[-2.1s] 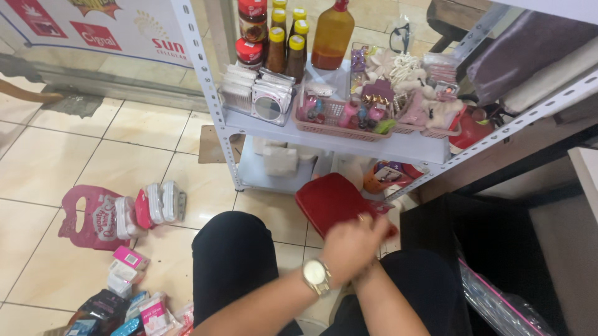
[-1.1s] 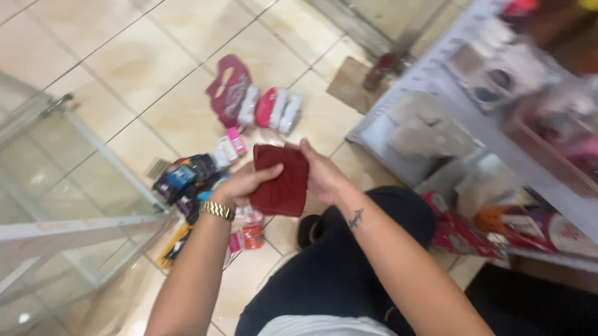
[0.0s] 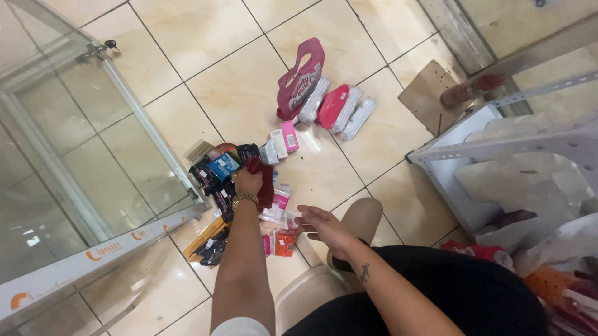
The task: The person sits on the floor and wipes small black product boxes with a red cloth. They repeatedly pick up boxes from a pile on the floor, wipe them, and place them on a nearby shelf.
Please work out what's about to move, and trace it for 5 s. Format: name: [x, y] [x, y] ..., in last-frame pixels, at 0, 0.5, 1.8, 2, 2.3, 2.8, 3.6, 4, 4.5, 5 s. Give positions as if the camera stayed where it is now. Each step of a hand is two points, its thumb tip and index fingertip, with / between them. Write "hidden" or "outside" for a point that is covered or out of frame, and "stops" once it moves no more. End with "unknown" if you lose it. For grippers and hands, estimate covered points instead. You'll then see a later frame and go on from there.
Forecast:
red cloth: [263, 184] [260, 195] outside outside outside outside [580, 318] outside outside outside
black Niacinamide soap packet: [224, 199] [223, 198] outside outside outside outside [542, 334] outside hidden hidden
left hand: [261, 173]/[253, 171] [260, 183]/[257, 178] outside outside outside outside [543, 314]/outside outside outside outside
right hand: [304, 213]/[300, 208] [300, 208]/[295, 204] outside outside outside/[565, 318] outside/[556, 319] outside/[561, 328] outside/[563, 329] outside/[563, 331] outside

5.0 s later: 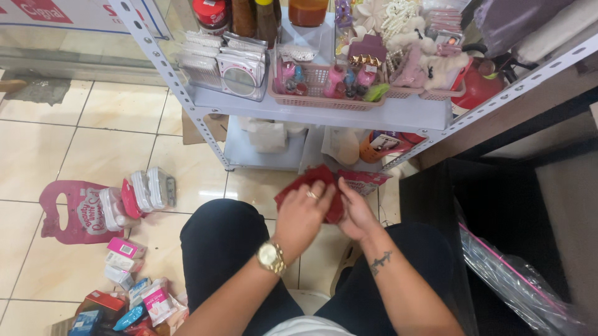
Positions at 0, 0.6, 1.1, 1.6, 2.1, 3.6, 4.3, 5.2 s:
red cloth: [315, 190] [316, 183] [304, 182] [317, 215] [326, 192] [321, 199] [309, 203] [297, 190]
black Niacinamide soap packet: hidden hidden [330, 193] [333, 186] [339, 183] [335, 172] [332, 179] [331, 183]
left hand: [323, 204]/[333, 189] [328, 194]/[338, 181] [312, 192]/[322, 181] [314, 220]/[328, 211] [325, 198]/[339, 182] [312, 216]/[330, 191] [300, 217]/[317, 198] [308, 203]/[317, 184]
right hand: [335, 169]/[325, 184] [341, 171]/[332, 182] [342, 181]/[334, 185] [350, 165]/[332, 173] [347, 161]/[326, 176] [344, 180]/[347, 174] [342, 179]/[342, 171] [348, 163]/[324, 162]

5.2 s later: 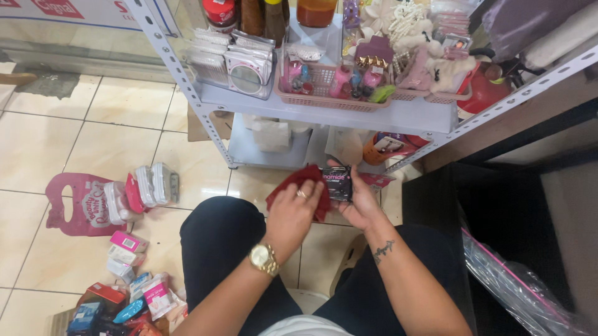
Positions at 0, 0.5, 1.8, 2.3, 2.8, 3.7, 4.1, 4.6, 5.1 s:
red cloth: [301, 189] [315, 197] [312, 198] [315, 189] [307, 184] [313, 200] [307, 185] [296, 173] [301, 174]
left hand: [311, 202]/[321, 183] [332, 214]/[342, 199] [316, 192]/[317, 185] [309, 201]/[320, 171] [322, 196]/[330, 176] [330, 216]/[338, 197] [320, 199]/[328, 181] [302, 182]/[310, 162] [308, 183]/[317, 164]
right hand: [353, 163]/[328, 162] [343, 163]/[330, 169] [339, 170]/[341, 167] [347, 170]/[327, 178] [343, 171]/[324, 180] [353, 167]/[330, 164] [350, 170]/[327, 176] [348, 168]/[325, 161] [352, 166]/[329, 161]

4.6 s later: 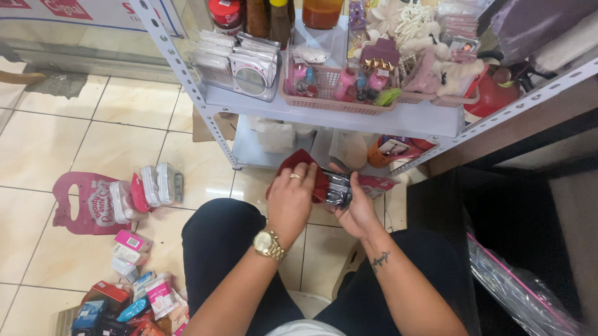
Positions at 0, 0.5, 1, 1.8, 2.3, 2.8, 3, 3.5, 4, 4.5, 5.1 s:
red cloth: [301, 175] [306, 176] [319, 200] [304, 192] [322, 182] [308, 181] [324, 190] [301, 173] [319, 202] [317, 191] [291, 184]
black Niacinamide soap packet: [335, 188] [339, 187] [326, 177] [335, 182] [342, 190] [340, 188] [338, 187] [333, 187] [323, 180] [308, 173] [335, 181]
left hand: [307, 184]/[315, 164] [313, 185]/[322, 166] [335, 215]/[346, 196] [313, 208]/[324, 187] [308, 198]/[327, 169] [315, 193]/[325, 176] [336, 203]/[345, 188] [296, 197]/[303, 162] [336, 221]/[346, 203] [335, 207]/[343, 188] [282, 195]/[293, 168]
right hand: [353, 171]/[330, 163] [357, 168]/[334, 163] [353, 164]/[329, 167] [358, 162]/[337, 170] [320, 195]/[325, 186] [327, 197]/[327, 174] [330, 202]/[331, 178] [342, 173]/[333, 176] [353, 160]/[327, 175] [348, 170]/[331, 183] [349, 170]/[340, 175]

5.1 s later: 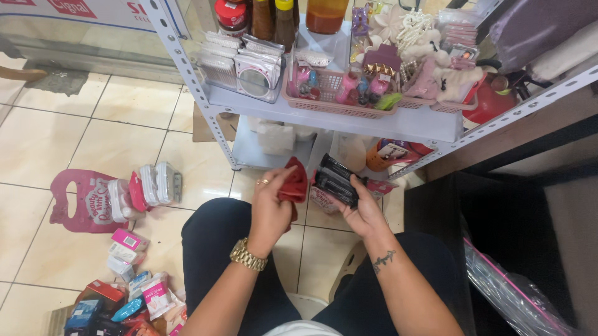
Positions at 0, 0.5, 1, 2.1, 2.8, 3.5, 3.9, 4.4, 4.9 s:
red cloth: [293, 184] [319, 182] [328, 192] [331, 184] [316, 189] [324, 203] [309, 182] [323, 204] [326, 200]
black Niacinamide soap packet: [336, 182] [336, 185] [324, 168] [338, 209] [347, 198] [322, 179] [338, 195] [327, 179] [321, 177]
left hand: [285, 194]/[296, 168] [307, 200]/[322, 168] [319, 212]/[336, 182] [319, 201]/[340, 171] [324, 206]/[339, 186] [339, 218]/[349, 203] [309, 193]/[322, 176] [338, 218]/[347, 204] [343, 219]/[353, 203]
right hand: [351, 171]/[341, 176] [340, 179]/[337, 183] [336, 184]/[334, 185] [340, 191]/[328, 191] [342, 182]/[332, 187] [340, 181]/[331, 186] [340, 180]/[331, 182] [345, 181]/[336, 184] [344, 182]/[334, 188]

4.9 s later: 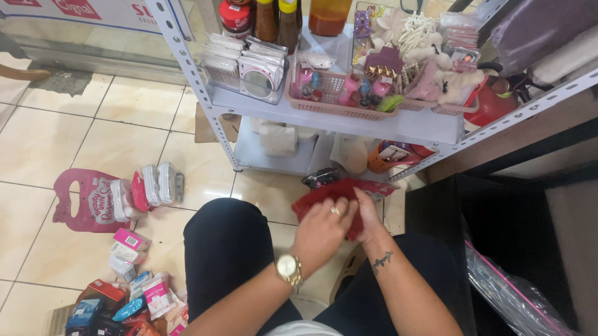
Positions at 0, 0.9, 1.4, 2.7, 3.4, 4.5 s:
red cloth: [328, 203] [308, 177] [305, 183] [313, 209] [312, 216] [319, 193]
black Niacinamide soap packet: [323, 179] [330, 193] [332, 190] [329, 189] [327, 189] [337, 207]
left hand: [346, 221]/[356, 206] [298, 200]/[312, 163] [310, 190]/[319, 175] [323, 224]/[333, 213] [319, 233]/[332, 216] [309, 207]/[331, 187]
right hand: [346, 185]/[336, 191] [329, 193]/[335, 177] [327, 200]/[333, 184] [345, 178]/[338, 178] [343, 182]/[337, 185] [341, 181]/[333, 185]

